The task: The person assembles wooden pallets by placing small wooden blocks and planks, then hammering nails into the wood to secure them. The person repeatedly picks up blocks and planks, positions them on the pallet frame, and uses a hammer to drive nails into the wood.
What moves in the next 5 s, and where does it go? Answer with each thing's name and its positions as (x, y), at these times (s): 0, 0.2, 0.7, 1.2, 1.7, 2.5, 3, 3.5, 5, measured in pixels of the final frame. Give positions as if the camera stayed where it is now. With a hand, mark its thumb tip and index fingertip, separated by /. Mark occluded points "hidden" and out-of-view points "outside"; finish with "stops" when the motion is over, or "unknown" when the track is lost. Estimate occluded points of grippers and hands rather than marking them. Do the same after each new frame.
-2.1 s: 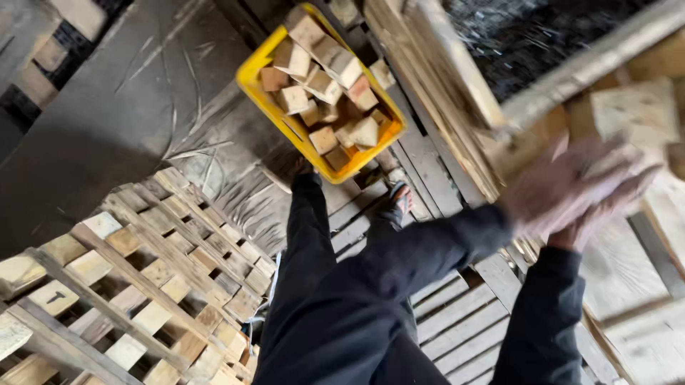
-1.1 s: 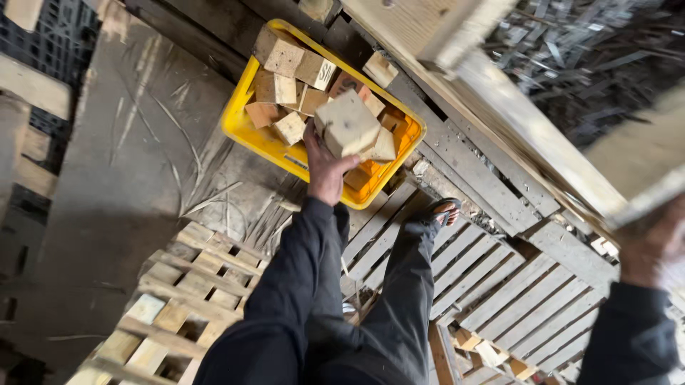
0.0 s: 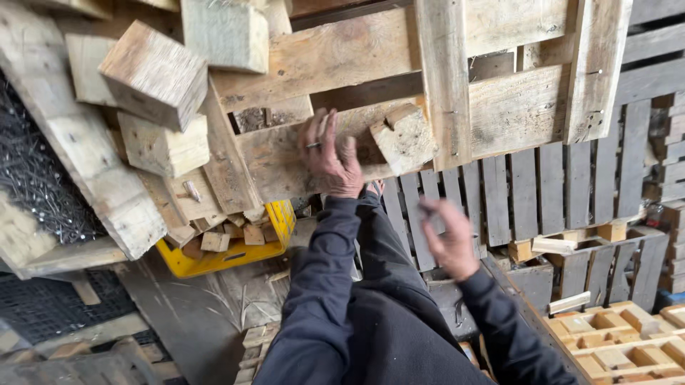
notched wooden block: (404, 139) (404, 139) (402, 144) (401, 130) (407, 133) (395, 126) (400, 125) (407, 125) (421, 139)
pinkish wooden block: (155, 75) (155, 75) (155, 75) (155, 75) (170, 68) (270, 138) hidden hidden (273, 171)
pale rough-ended wooden block: (164, 143) (164, 143) (164, 143) (164, 143) (164, 143) (164, 143) (166, 106) (190, 158) (576, 106)
left hand: (352, 135)/(329, 113) (352, 124)/(338, 106) (358, 107)/(344, 90) (342, 105)/(308, 75) (210, 99)/(118, 60) (303, 142)/(246, 120) (225, 107)/(134, 86) (139, 144)/(187, 122) (461, 174)/(434, 104)
right hand: (426, 221)/(423, 201) (390, 207)/(397, 140) (419, 156)/(386, 121) (428, 146)/(400, 100) (433, 145)/(407, 102) (414, 136)/(390, 92) (418, 140)/(395, 92) (419, 141)/(402, 88) (536, 178)/(626, 99)

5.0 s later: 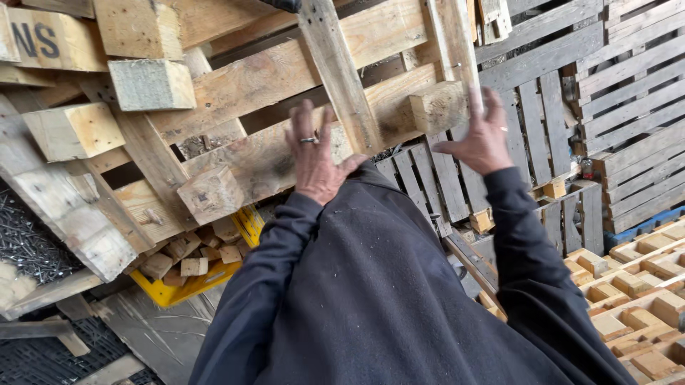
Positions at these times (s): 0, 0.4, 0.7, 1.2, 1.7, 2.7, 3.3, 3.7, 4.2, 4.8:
grey-sided wooden block: (152, 84) (152, 84) (157, 59) (158, 118) (157, 96) (154, 20) outside stops
tan stamped wooden block with nail holes: (139, 28) (139, 28) (139, 28) (137, 14) (248, 68) (198, 18) outside outside stops
dark weathered wooden block: outside outside outside outside outside outside outside outside (137, 77) (188, 80)
claw hammer with black grip: outside outside outside outside outside outside outside outside outside (325, 32)
left hand: (366, 160)/(325, 110) (211, 131)/(156, 113) (217, 73)/(119, 46) (209, 135)/(139, 119) (165, 128)/(166, 91) (190, 54)/outside outside outside (194, 95)/(112, 63) (221, 113)/(162, 63)
right hand: (434, 153)/(476, 81) (340, 116)/(343, 88) (203, 51)/(185, 4) (193, 62)/(152, 1) (295, 54)/(279, 66) (264, 56)/outside (263, 34)/outside outside outside (311, 90)/(279, 61)

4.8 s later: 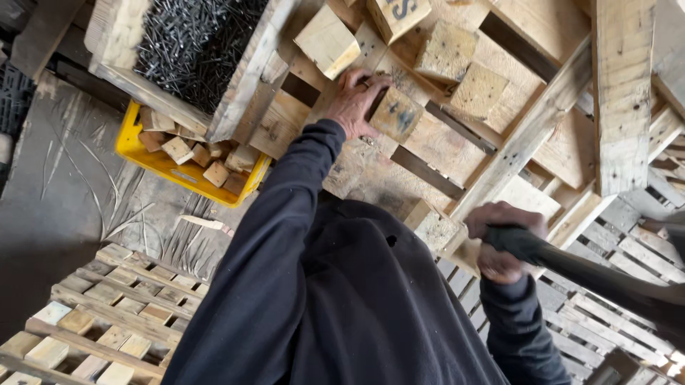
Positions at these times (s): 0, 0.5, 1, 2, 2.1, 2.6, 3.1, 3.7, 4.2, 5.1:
dark weathered wooden block: (395, 114) (397, 111) (398, 111) (398, 108) (400, 108) (405, 115) (514, 41) (501, 50) stops
whitish rough wooden block: outside outside outside outside outside outside outside (386, 8) (468, 14) (468, 14)
wooden block stamped SM: (399, 14) (399, 14) (399, 14) (399, 14) (399, 14) (399, 14) (399, 14) (398, 26) (397, 34) outside
claw hammer with black grip: (599, 278) (490, 164) (539, 234) (479, 156) (441, 154) (413, 186) (391, 199) (373, 198) (370, 198) (368, 197)
left hand: (376, 143)/(389, 85) (376, 143)/(391, 83) (377, 143)/(389, 83) (376, 133)/(386, 75) (380, 133)/(386, 78) (393, 144)/(388, 82) (497, 74)/outside (359, 45)/outside (387, 51)/outside outside
right hand: (518, 256)/(508, 216) (455, 188)/(455, 180) (479, 212)/(475, 200) (454, 191)/(461, 194) (446, 189)/(458, 195) (411, 223)/(408, 234) (374, 229)/(375, 227) (360, 223)/(369, 229) (355, 225)/(365, 234) (350, 222)/(360, 226)

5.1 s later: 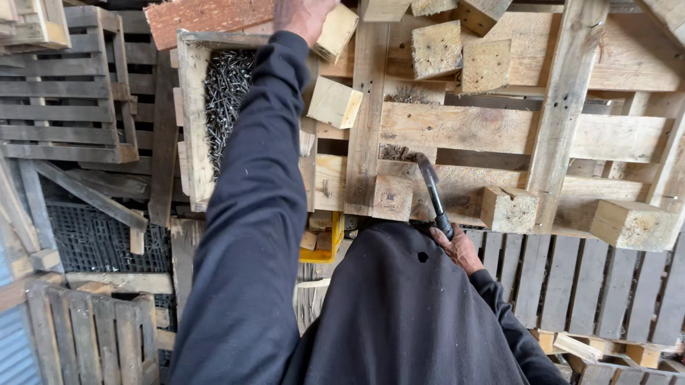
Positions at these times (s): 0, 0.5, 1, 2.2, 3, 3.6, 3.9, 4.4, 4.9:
yellowish wooden block: (334, 32) (333, 24) (375, 54) (363, 75) stops
pale wooden block with small print: (335, 103) (335, 103) hidden (345, 128) (336, 121) stops
claw hammer with black grip: (435, 198) (432, 199) (432, 198) (429, 206) (572, 83) (573, 104) stops
grey weathered plank: (666, 16) (666, 16) (666, 16) (666, 16) (666, 16) outside (567, 2) (650, 24) (527, 229)
left hand: (354, 2)/outside (309, 16)/(322, 23) (374, 101)/(382, 47) (337, 161)/(331, 115) (493, 136)/(489, 123) (491, 133)/(484, 115) (495, 134)/(489, 114) (500, 131)/(490, 114) (406, 220)/(403, 197)
right hand: (429, 228)/(442, 228) (425, 226)/(437, 224) (428, 229)/(442, 226) (433, 249)/(445, 245) (565, 136)/(584, 121) (630, 26)/(649, 13) (587, 88)/(615, 60) (623, 116)/(669, 62) (545, 261)/(556, 222)

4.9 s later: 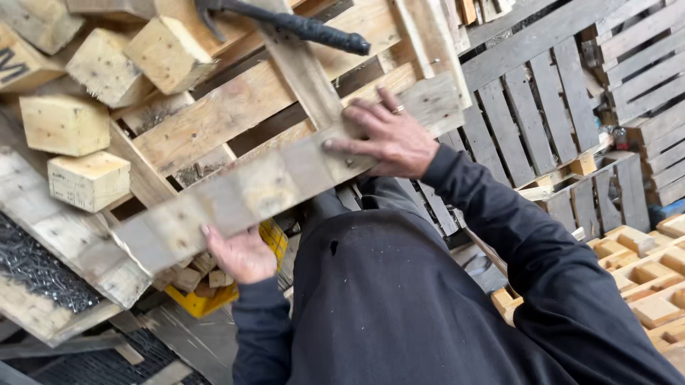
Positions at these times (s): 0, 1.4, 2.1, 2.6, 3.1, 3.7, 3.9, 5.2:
grey weathered plank: (294, 173) (317, 183) (314, 185) (303, 188) (309, 176) (332, 142) (328, 141) (309, 141)
left hand: (206, 228)/(207, 202) (406, 166)/(399, 109) (406, 167)/(401, 111) (410, 164)/(404, 107) (364, 153)/(358, 126) (288, 174)/(283, 161) (205, 191)/(194, 182) (102, 228)/(105, 226)
right hand: (366, 174)/(328, 144) (415, 144)/(395, 108) (412, 159)/(395, 111) (416, 145)/(399, 106) (438, 147)/(449, 106) (380, 341)/(392, 340) outside (71, 228)/(73, 225)

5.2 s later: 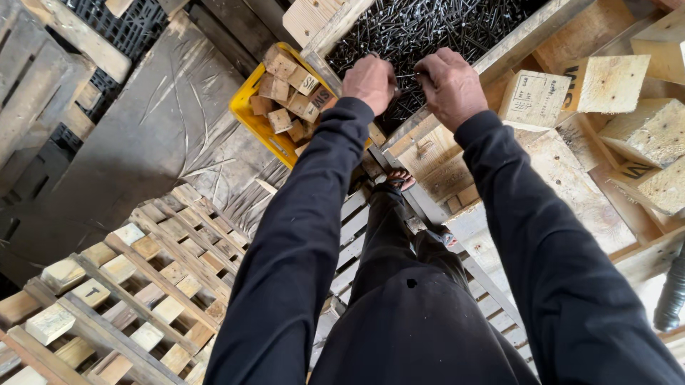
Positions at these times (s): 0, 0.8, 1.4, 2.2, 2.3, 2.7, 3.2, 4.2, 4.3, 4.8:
claw hammer with black grip: (673, 283) (673, 283) (673, 283) (673, 283) (673, 283) (673, 283) (673, 283) outside outside outside
handful of nails: (394, 81) (369, 84) (383, 95) (541, 313) (542, 340) outside (550, 315) hidden hidden hidden
left hand: (390, 82)/(390, 83) (363, 42)/(373, 60) (370, 48)/(389, 53) (535, 274)/(549, 302) (543, 299)/(552, 326) (570, 379)/(572, 378) (567, 330)/(557, 325) (556, 320)/(554, 312) (559, 342)/(558, 333) (560, 377)/(558, 368)
right hand: (416, 77)/(418, 76) (403, 80)/(408, 73) (461, 65)/(461, 68) (536, 331)/(538, 331) (550, 363)/(550, 361) outside (609, 349)/(619, 344) outside outside outside

